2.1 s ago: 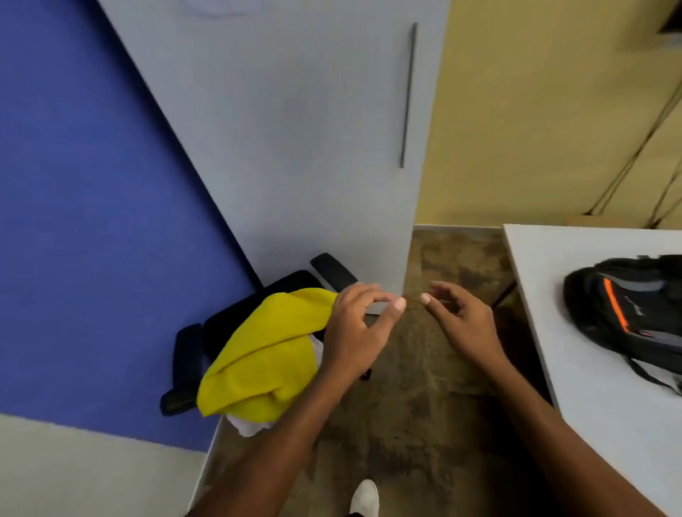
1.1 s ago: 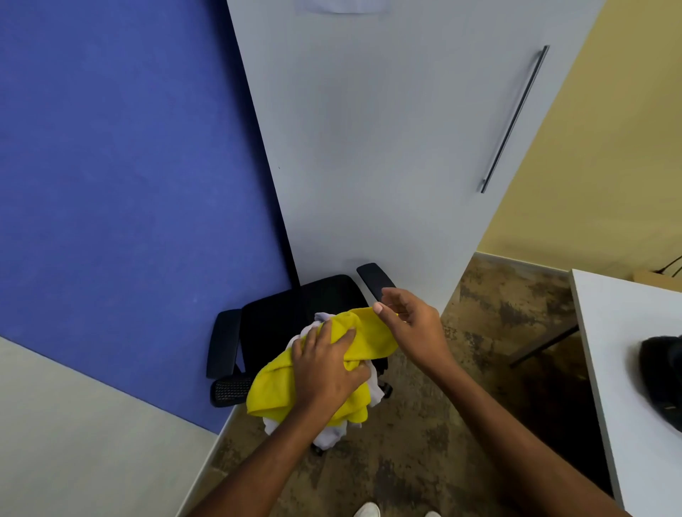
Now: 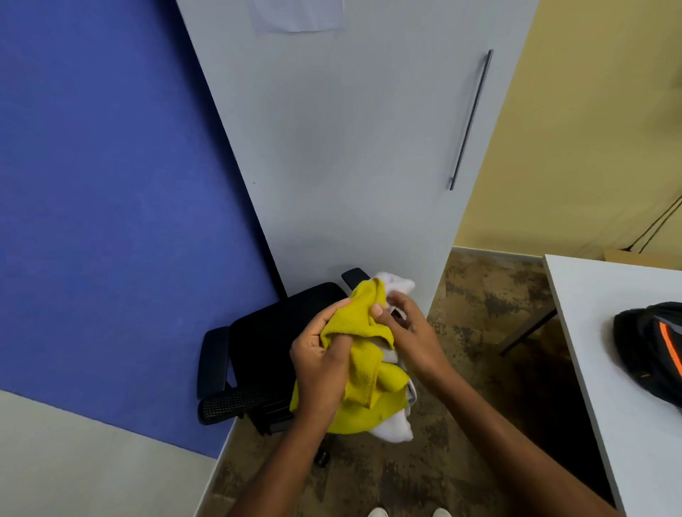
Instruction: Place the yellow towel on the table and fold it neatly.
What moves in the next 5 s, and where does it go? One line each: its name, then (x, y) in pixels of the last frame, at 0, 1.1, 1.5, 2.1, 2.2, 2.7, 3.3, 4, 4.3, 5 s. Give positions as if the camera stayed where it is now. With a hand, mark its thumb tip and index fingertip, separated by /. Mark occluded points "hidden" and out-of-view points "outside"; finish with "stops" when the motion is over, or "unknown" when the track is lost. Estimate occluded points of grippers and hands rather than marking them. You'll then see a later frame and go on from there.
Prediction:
yellow towel: (360, 362) outside outside outside outside outside outside outside outside outside
light grey cloth: (392, 362) outside outside outside outside outside outside outside outside hidden
left hand: (347, 330)/(352, 301) outside unknown
right hand: (381, 306)/(385, 290) outside unknown

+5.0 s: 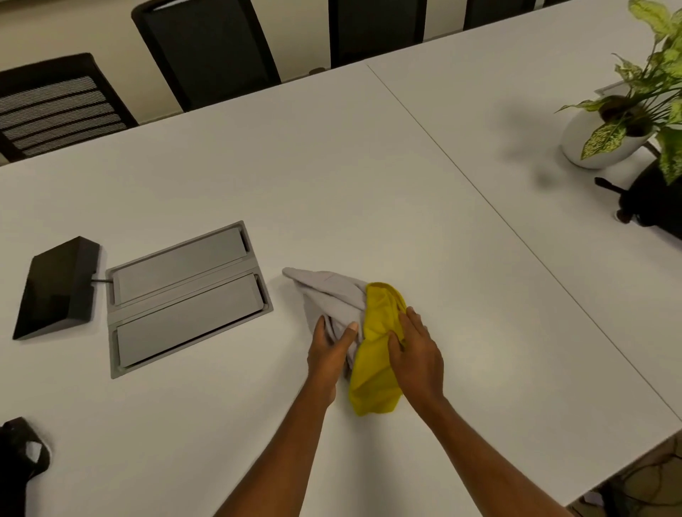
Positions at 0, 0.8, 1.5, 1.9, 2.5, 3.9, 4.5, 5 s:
yellow towel: (380, 350) (386, 358) outside outside (26, 480) (57, 367) (178, 444) (205, 478)
light grey cloth: (336, 306) (362, 319) stops
left hand: (359, 320)/(333, 309) (322, 361)/(323, 341) (156, 454)/(163, 411) (9, 468)/(28, 452) outside outside outside outside
right hand: (395, 336)/(404, 314) (362, 344)/(360, 321) (143, 428)/(140, 433) outside outside (190, 282)/(190, 277) (297, 463)/(294, 460) (319, 513)/(317, 509)

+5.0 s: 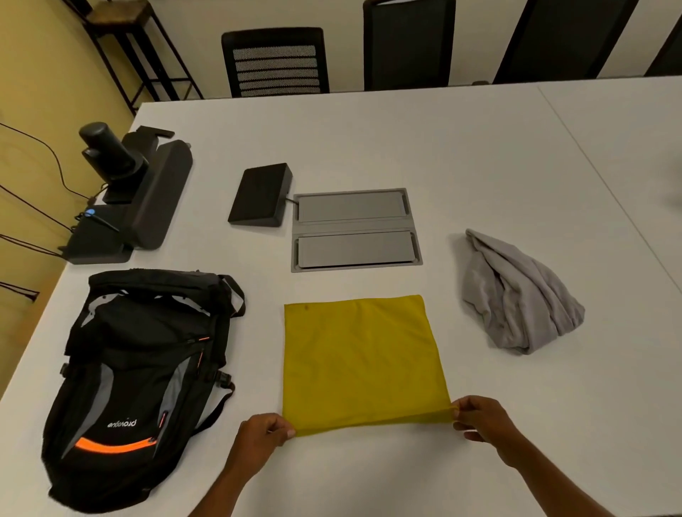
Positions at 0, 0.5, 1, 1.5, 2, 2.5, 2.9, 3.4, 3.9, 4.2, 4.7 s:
yellow towel: (362, 362) (362, 350) (362, 333) (358, 331) (356, 331) (357, 331) (361, 340) (359, 334) stops
left hand: (291, 435)/(291, 436) (286, 378)/(292, 375) (282, 317)/(285, 314) (284, 304)/(286, 299) (289, 333)/(281, 329) (289, 353)/(286, 362) (276, 370)/(279, 369) (340, 337)/(338, 325) (340, 335)/(322, 307) stops
right hand: (456, 418)/(453, 416) (450, 366)/(445, 367) (438, 302)/(434, 301) (422, 293)/(421, 294) (426, 318)/(435, 315) (428, 341)/(434, 351) (434, 357)/(444, 355) (358, 344)/(352, 330) (379, 331)/(399, 302) (343, 329)/(357, 303) (355, 326)/(368, 300)

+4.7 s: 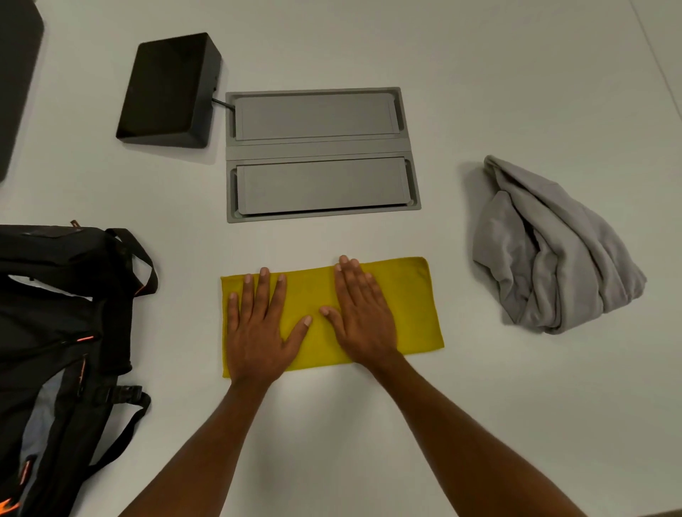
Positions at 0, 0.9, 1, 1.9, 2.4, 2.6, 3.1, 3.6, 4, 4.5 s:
left hand: (302, 317)/(272, 277) (383, 306)/(371, 271) (376, 307)/(363, 272) (286, 312)/(256, 273) (309, 281)/(303, 252) (304, 301)/(294, 274) (304, 295)/(298, 267) (269, 290)/(261, 263) (264, 291)/(255, 261) (277, 293)/(256, 260)
right hand: (326, 305)/(344, 267) (396, 288)/(416, 255) (396, 288)/(415, 255) (393, 288)/(412, 253) (320, 279)/(325, 250) (325, 286)/(327, 257) (336, 290)/(338, 264) (392, 276)/(394, 252) (409, 272)/(409, 249) (417, 274)/(434, 252)

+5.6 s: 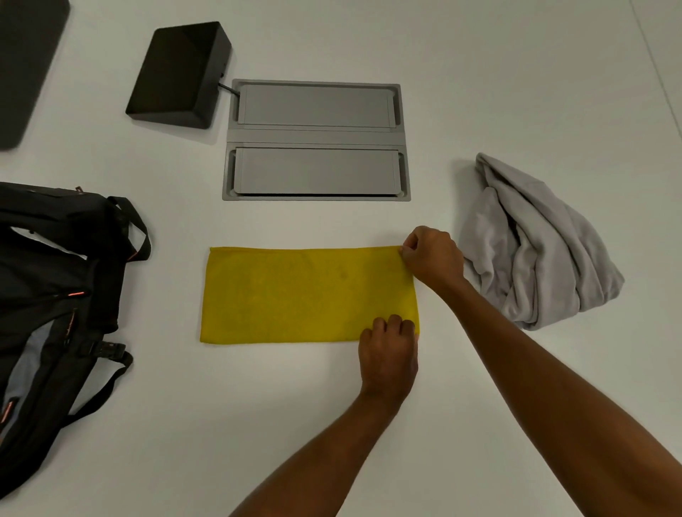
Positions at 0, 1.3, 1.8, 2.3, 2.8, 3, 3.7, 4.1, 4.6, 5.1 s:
yellow towel: (310, 295) (264, 317) (247, 320) (251, 315) (261, 303) (264, 304) stops
left hand: (396, 325)/(383, 322) (311, 364)/(310, 359) (214, 356)/(213, 354) (209, 371)/(210, 363) (210, 360)/(208, 358) (213, 360)/(209, 359) (229, 315)/(235, 299) (238, 287)/(235, 261) (240, 290)/(235, 263) (259, 291)/(240, 256)
right hand: (407, 246)/(410, 249) (318, 247)/(319, 243) (224, 251)/(233, 251) (216, 284)/(220, 268) (304, 348)/(294, 337) (318, 341)/(306, 332) (263, 323)/(259, 294) (241, 291)/(245, 262) (298, 277)/(301, 251) (247, 283)/(252, 254)

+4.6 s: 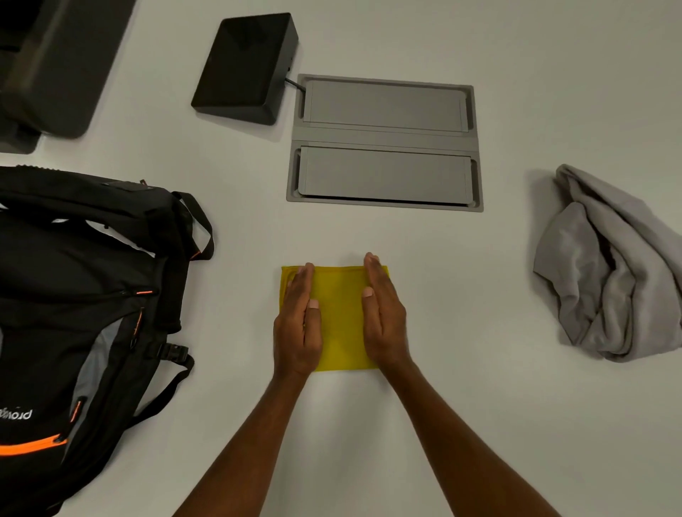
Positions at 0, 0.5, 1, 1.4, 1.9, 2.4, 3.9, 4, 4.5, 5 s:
yellow towel: (339, 318) (339, 318) (339, 318) (336, 317) (373, 327) (390, 329) (360, 340) (359, 339) (359, 335) (358, 333)
left hand: (310, 299)/(304, 269) (323, 300)/(308, 262) (311, 296)/(296, 262) (311, 295)/(294, 262) (353, 317)/(330, 280) (357, 374)/(335, 306) (355, 389)/(330, 305) (355, 391)/(330, 305) (355, 387)/(331, 306) (353, 395)/(333, 300)
right hand: (371, 289)/(373, 261) (321, 293)/(325, 262) (330, 300)/(343, 266) (356, 302)/(381, 264) (401, 304)/(423, 267) (435, 328)/(453, 320) (348, 351)/(363, 304) (343, 349)/(362, 298) (327, 346)/(349, 295) (329, 341)/(346, 293)

